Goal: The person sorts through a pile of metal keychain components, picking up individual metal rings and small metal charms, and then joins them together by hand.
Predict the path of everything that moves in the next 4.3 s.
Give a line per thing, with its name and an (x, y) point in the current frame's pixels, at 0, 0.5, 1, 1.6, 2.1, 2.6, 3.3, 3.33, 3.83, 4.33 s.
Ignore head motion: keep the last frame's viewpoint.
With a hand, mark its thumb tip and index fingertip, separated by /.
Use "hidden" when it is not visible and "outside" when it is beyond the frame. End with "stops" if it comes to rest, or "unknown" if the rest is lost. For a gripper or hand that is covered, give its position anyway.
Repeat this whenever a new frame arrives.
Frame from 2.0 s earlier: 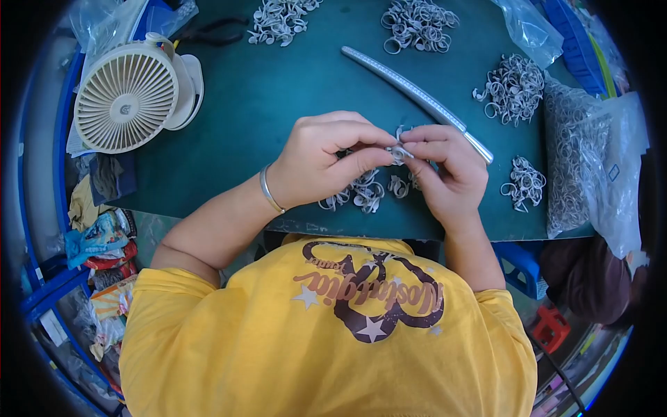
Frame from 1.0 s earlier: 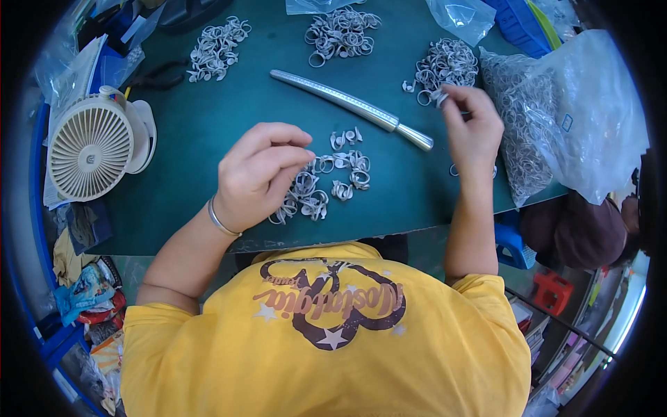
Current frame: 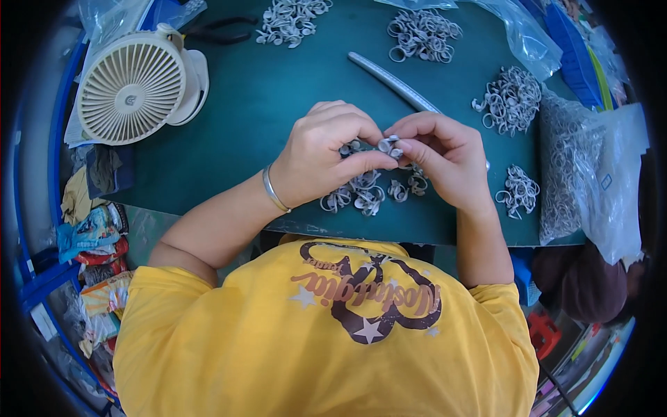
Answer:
silver metal ring with round settings: (390, 147) (393, 143) (393, 146) (379, 125) (373, 139) hidden hidden hidden hidden hidden
silver metal ring with round settings: (402, 140) (402, 140) (402, 140) (402, 140) (406, 150) (393, 139) (390, 144) (391, 144) (386, 131) (394, 135)
left hand: (383, 166)/(382, 140) (379, 153)/(382, 140) (380, 154)/(381, 143) (370, 135)/(369, 129) (369, 147)/(361, 139) (379, 150)/(378, 139) (380, 156)/(375, 136) (380, 155)/(375, 135) (374, 138)/(371, 117) (379, 140)/(380, 129)
right hand: (400, 143)/(395, 133) (404, 144)/(393, 139) (403, 145)/(394, 143) (416, 129)/(414, 118) (409, 149)/(408, 137) (397, 146)/(395, 129) (397, 148)/(398, 137) (397, 147)/(399, 137) (405, 139)/(404, 115) (403, 138)/(406, 127)

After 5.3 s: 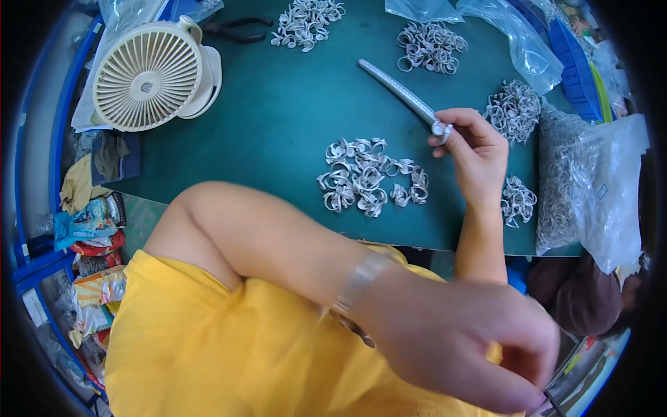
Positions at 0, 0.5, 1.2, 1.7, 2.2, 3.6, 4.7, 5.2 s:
silver metal ring with round settings: (442, 131) (519, 202) hidden hidden hidden hidden hidden hidden
silver metal ring with round settings: (406, 166) (406, 166) (406, 166) (408, 163) (413, 179) (408, 186) (433, 177) (499, 146)
right hand: (443, 128)/(440, 113) (524, 204)/(525, 197) (448, 188)/(443, 178) (419, 161)/(419, 155) (415, 188)/(424, 175) (431, 178)/(412, 172) (441, 173)/(441, 167) (505, 144)/(509, 142)

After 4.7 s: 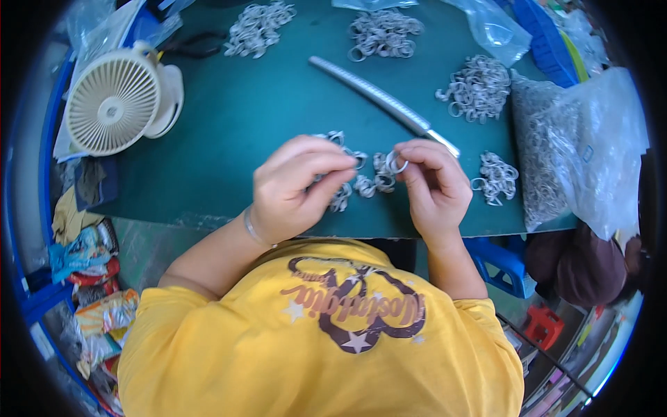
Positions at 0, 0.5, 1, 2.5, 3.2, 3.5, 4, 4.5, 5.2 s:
silver metal ring with round settings: (396, 162) (469, 123) hidden hidden hidden hidden hidden hidden hidden
silver metal ring with round settings: (381, 163) (381, 163) (380, 159) (349, 146) (348, 147) (345, 142) (352, 151) (392, 110) hidden
left hand: (345, 168)/(348, 160) (326, 157)/(325, 148) (351, 172)/(350, 164) (342, 155)/(338, 136) (333, 154)/(332, 142) (329, 150)/(326, 141) (331, 154)/(334, 150) (308, 144)/(312, 142) (310, 147)/(317, 143)
right hand: (406, 157)/(404, 150) (476, 120)/(480, 117) (382, 166)/(387, 153) (361, 146)/(357, 143) (359, 146)/(358, 143) (358, 149)/(357, 140) (371, 127)/(355, 139) (403, 109)/(397, 98) (385, 171)/(385, 158)

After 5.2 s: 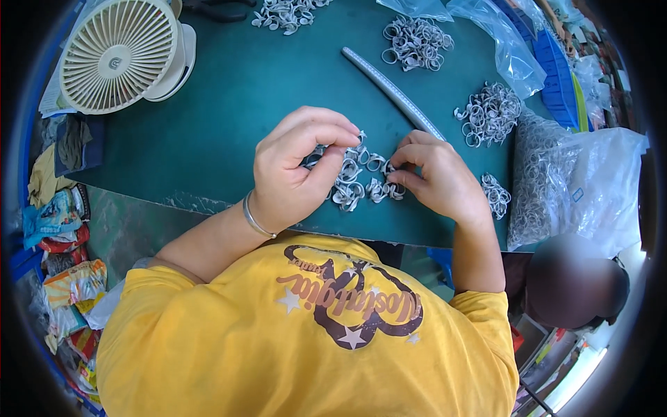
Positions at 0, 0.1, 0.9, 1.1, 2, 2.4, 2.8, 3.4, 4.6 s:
silver metal ring with round settings: (391, 168) (393, 161) (387, 153) (389, 153) (380, 150) (383, 144) (385, 153) (383, 150) (382, 144)
left hand: (338, 143)/(351, 142) (347, 145)/(358, 139) (361, 162)/(364, 151) (361, 163)/(364, 153) (353, 159)/(349, 147) (355, 149)/(357, 143) unknown
right hand: (396, 178)/(398, 165) (395, 171)/(400, 160) (384, 156)/(385, 148) (385, 153)/(384, 146) (372, 159)/(376, 151) (374, 151)/(376, 134) (378, 155)/(381, 144) (376, 155)/(381, 147) (378, 151)/(381, 142)

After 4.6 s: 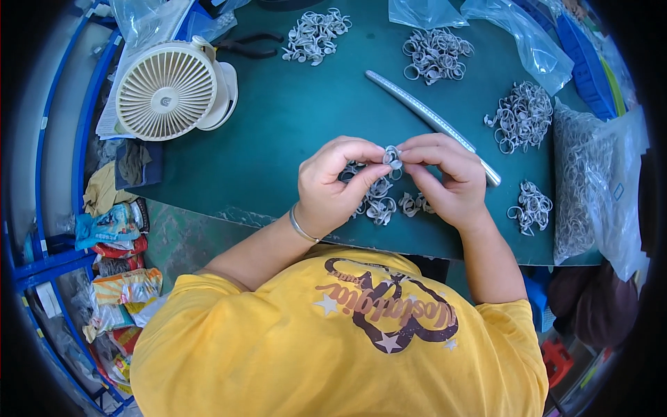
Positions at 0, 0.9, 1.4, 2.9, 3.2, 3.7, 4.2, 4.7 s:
silver metal ring with round settings: (393, 157) (394, 161) (395, 168) (404, 160) (402, 161) (405, 157) (407, 149) (339, 72)
left hand: (382, 166)/(377, 152) (377, 160)/(378, 150) (386, 169)/(384, 162) (395, 170)/(402, 150) (394, 170)/(399, 150) (393, 166)/(396, 148) (391, 159)/(394, 140) (328, 69)/(331, 64)
right hand: (405, 166)/(404, 157) (408, 159)/(408, 148) (404, 166)/(402, 160) (413, 163)/(407, 156) (413, 165)/(408, 156) (413, 161)/(407, 151) (413, 159)/(422, 132) (420, 163)/(416, 145)

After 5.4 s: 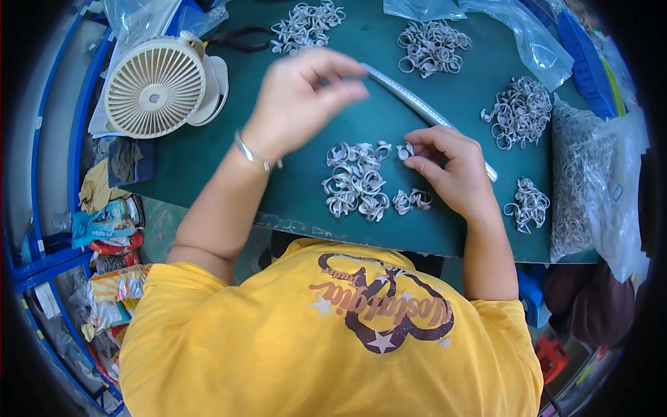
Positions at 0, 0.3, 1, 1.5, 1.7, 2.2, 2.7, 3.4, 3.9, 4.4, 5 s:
silver metal ring with round settings: (405, 152) (407, 156) (405, 153) (402, 147) (399, 144) (397, 145) (404, 157) (394, 137) (285, 31) hidden hidden
silver metal ring with round settings: hidden hidden hidden hidden hidden hidden hidden hidden (400, 163) (412, 143) (409, 141)
left hand: (355, 95)/(355, 76) (390, 164)/(397, 152) (386, 157)/(391, 151) (383, 146)/(391, 137) (386, 151)/(392, 135) (386, 145)/(394, 125) (391, 161)/(398, 136) (379, 134)/(385, 123) (277, 34)/(278, 25) (369, 85)/(359, 70) (401, 148)/(406, 118)
right hand: (411, 161)/(410, 141) (411, 158)/(417, 122) (413, 157)/(415, 126) (407, 148)/(404, 140) (409, 147)/(410, 139) (408, 153)/(408, 140) (410, 152)/(419, 136) (398, 160)/(395, 135) (399, 166)/(398, 153) (422, 142)/(420, 133) (413, 147)/(417, 127)

